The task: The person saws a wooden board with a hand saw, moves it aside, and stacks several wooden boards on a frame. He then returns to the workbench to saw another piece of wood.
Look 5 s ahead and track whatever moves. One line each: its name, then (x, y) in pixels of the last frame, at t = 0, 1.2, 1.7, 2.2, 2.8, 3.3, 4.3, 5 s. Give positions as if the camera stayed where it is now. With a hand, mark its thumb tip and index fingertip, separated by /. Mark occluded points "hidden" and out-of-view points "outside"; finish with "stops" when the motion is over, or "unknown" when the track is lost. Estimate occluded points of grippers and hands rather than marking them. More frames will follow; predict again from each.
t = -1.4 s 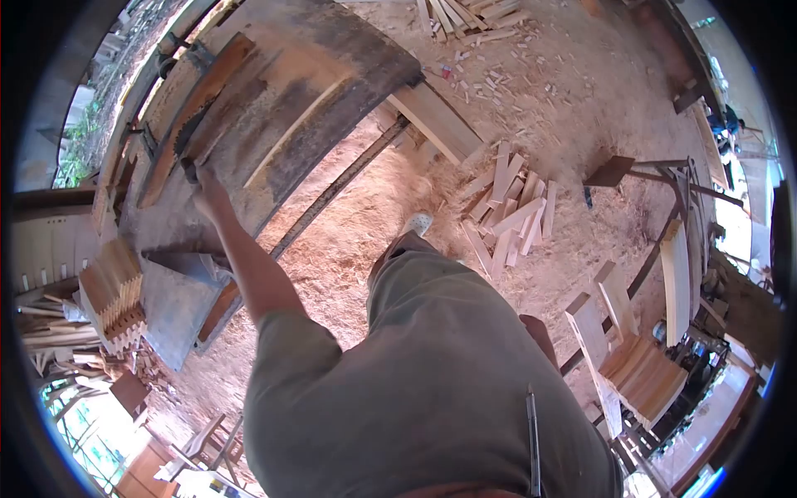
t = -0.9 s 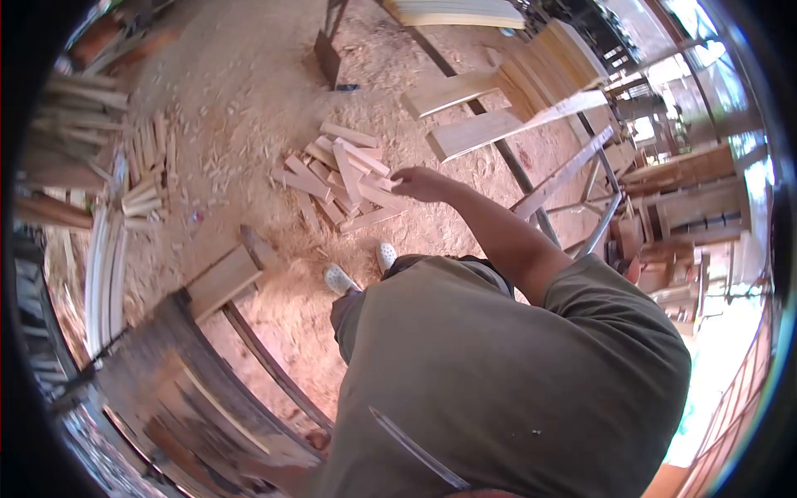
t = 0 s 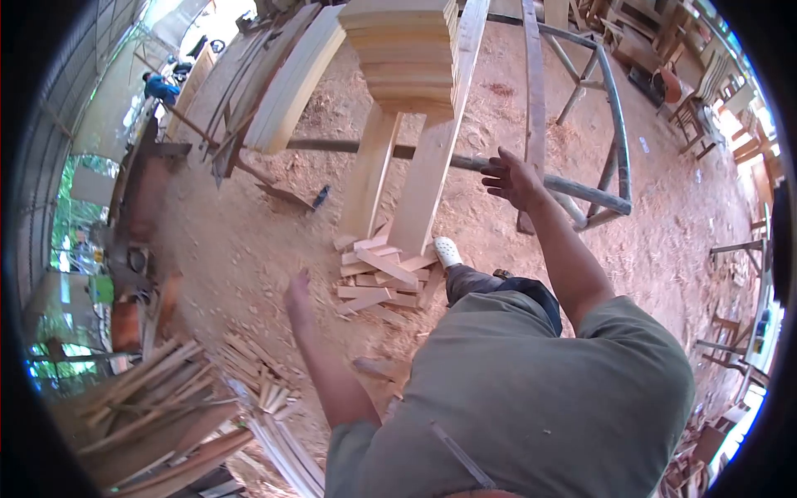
stack of wooden boards: (405, 65) (393, 68) (388, 66) (383, 78) (376, 135) (377, 156) (311, 478) outside
left hand: (291, 273)/(302, 266) (367, 115)/(372, 113) (360, 105)/(368, 106) (364, 140)/(362, 136) (363, 189)/(354, 168) (323, 201)/(340, 197) outside/(342, 497) outside
right hand: (499, 149)/(487, 160) (464, 81)/(448, 97) (458, 78)/(443, 97) (460, 86)/(443, 103) (439, 128)/(430, 144) (424, 154)/(413, 162) (310, 431)/(314, 429) outside

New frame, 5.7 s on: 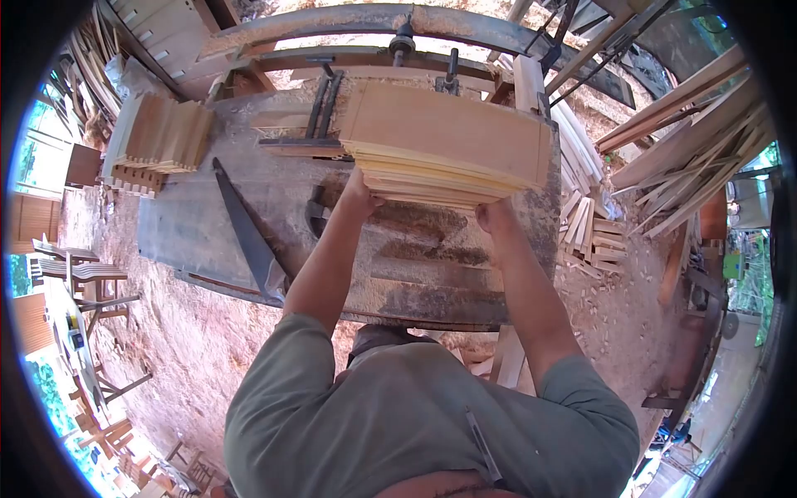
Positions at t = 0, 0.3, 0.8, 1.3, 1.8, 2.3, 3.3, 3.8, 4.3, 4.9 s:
stack of wooden boards: (442, 147) (447, 140) (413, 205) stops
hand saw: (253, 237) (253, 237) (253, 237) (253, 237) (253, 237) (253, 237) (256, 245) (269, 287) (467, 316) (548, 427)
left hand: (370, 156)/(383, 159) (380, 156)/(391, 152) (295, 105)/(326, 108) (410, 292)/(404, 277) (417, 295)/(405, 292) (352, 201)/(363, 204) (279, 252)/(257, 257) (332, 338)/(321, 334) (428, 397)/(422, 378) (461, 290)/(457, 281)
right hand: (483, 172)/(481, 171) (489, 175)/(483, 176) (588, 149)/(559, 138) (512, 303)/(511, 293) (496, 308)/(507, 299) (538, 379)/(547, 369) (484, 443)/(480, 442) (397, 399)/(404, 360) (487, 418)/(496, 383) (519, 477)/(522, 455)

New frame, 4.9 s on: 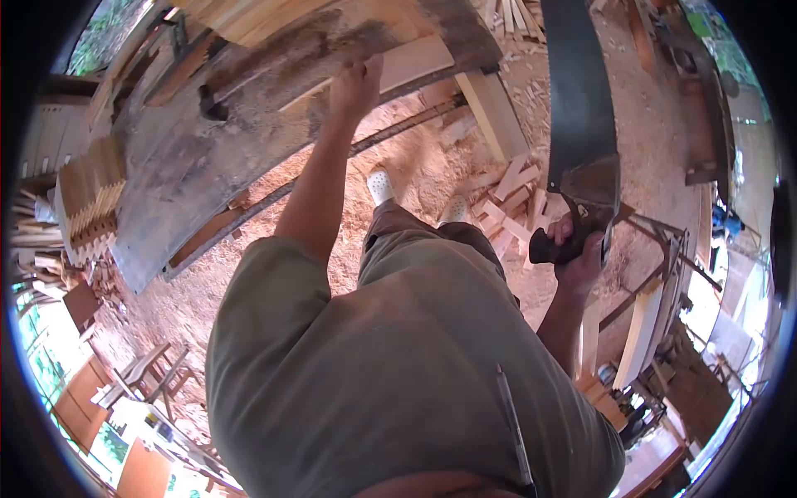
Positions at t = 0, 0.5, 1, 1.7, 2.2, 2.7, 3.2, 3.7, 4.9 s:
short wooden board: (401, 66) (395, 63) (387, 69) stops
hand saw: (583, 131) (533, 139) (490, 108) (496, 112) (497, 104) (495, 98) (486, 68) (487, 85) (488, 88)
left hand: (376, 65)/(373, 66) (380, 37)/(372, 47) (409, 28)/(379, 47) (422, 33)/(381, 47) stops
right hand: (601, 236)/(584, 206) (538, 202)/(545, 173) (506, 181)/(518, 151) (508, 179)/(519, 149) (503, 167)/(513, 138) (505, 158)/(513, 131) (487, 122)/(496, 95) (494, 137)/(502, 110) (498, 146)/(505, 120)

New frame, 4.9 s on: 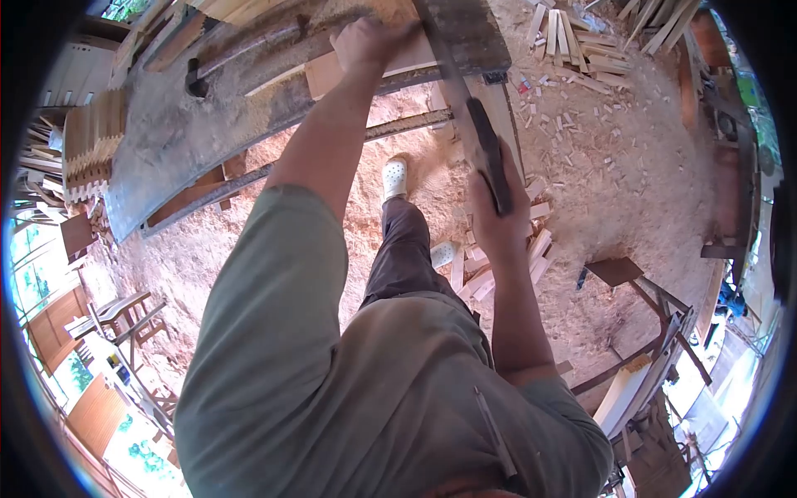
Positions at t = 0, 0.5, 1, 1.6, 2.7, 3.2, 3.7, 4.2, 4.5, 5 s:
hand saw: (461, 93) (441, 40) (467, 120) (464, 106) (481, 157) (492, 198) (460, 90) (485, 179) (460, 88) (447, 53)
left hand: (418, 28)/(378, 39) (387, 18)/(381, 34) (389, 21)/(378, 29) (388, 19)/(378, 28) (387, 21)/(382, 31) (388, 22)/(379, 29) (389, 21)/(380, 29) (389, 21)/(383, 29) (387, 26)/(384, 29) (391, 32)/(383, 31)
right hand: (475, 175)/(495, 143) (456, 112)/(475, 79) (481, 205)/(502, 167) (476, 186)/(497, 147) (492, 269)/(514, 237) (499, 320)/(521, 290) (472, 170)/(488, 138) (496, 287)/(520, 253) (469, 165)/(490, 130) (455, 111)/(474, 81)

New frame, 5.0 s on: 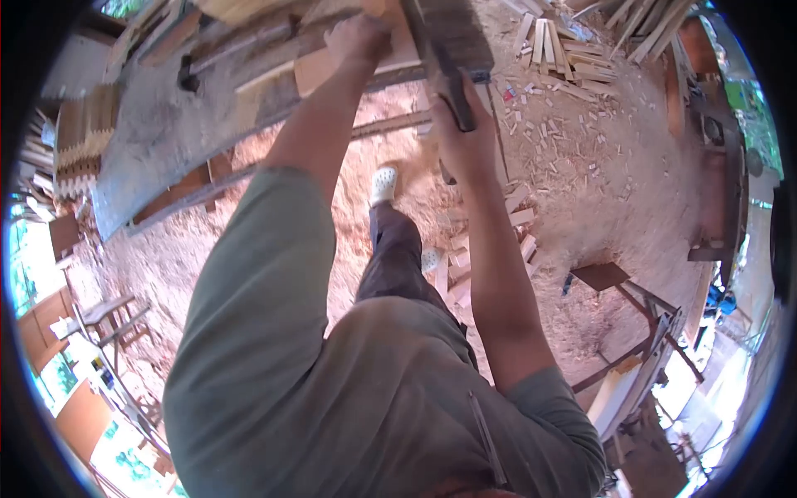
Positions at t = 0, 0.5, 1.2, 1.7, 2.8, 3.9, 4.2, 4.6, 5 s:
short wooden board: (356, 60) (353, 60) (351, 72) (342, 75) (365, 57) (362, 62) stops
hand saw: (431, 50) (443, 119) (568, 219) (569, 227) (470, 142) (454, 129) (447, 110) (443, 99) (442, 84)
left hand: (379, 34)/(371, 33) (375, 23)/(363, 30) (350, 99)/(320, 80) (337, 42)/(353, 71) (381, 17)/(371, 31) (408, 23)/(368, 37) stops
right hand: (437, 105)/(457, 77) (457, 207)/(475, 173) (548, 299)/(565, 278) (544, 307)/(562, 286) (484, 255)/(509, 219) (464, 214)/(488, 181) (461, 199)/(483, 164) (460, 180)/(481, 146) (455, 159)/(474, 127)

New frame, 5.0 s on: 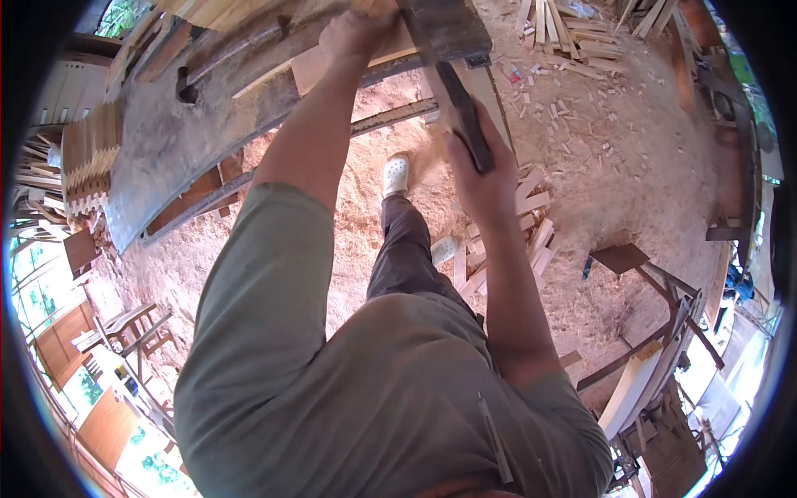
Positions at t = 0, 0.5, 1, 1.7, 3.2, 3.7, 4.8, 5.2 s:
hand saw: (437, 70) (434, 60) (442, 77) (472, 155) (467, 172) (456, 138) (440, 70) (435, 71)
left hand: (401, 13)/(361, 29) (398, 15)/(364, 29) (401, 14)/(365, 29) (374, 10)/(366, 18) (368, 15)/(359, 16) (366, 11)/(358, 17) (369, 10)/(362, 16) (361, 13)/(357, 23)
right hand: (457, 147)/(475, 112) (448, 134)/(466, 102) (459, 159)/(477, 124) (490, 247)/(510, 210) (486, 273)/(505, 236) (474, 240)/(497, 204) (451, 149)/(470, 115) (452, 150)/(466, 117)

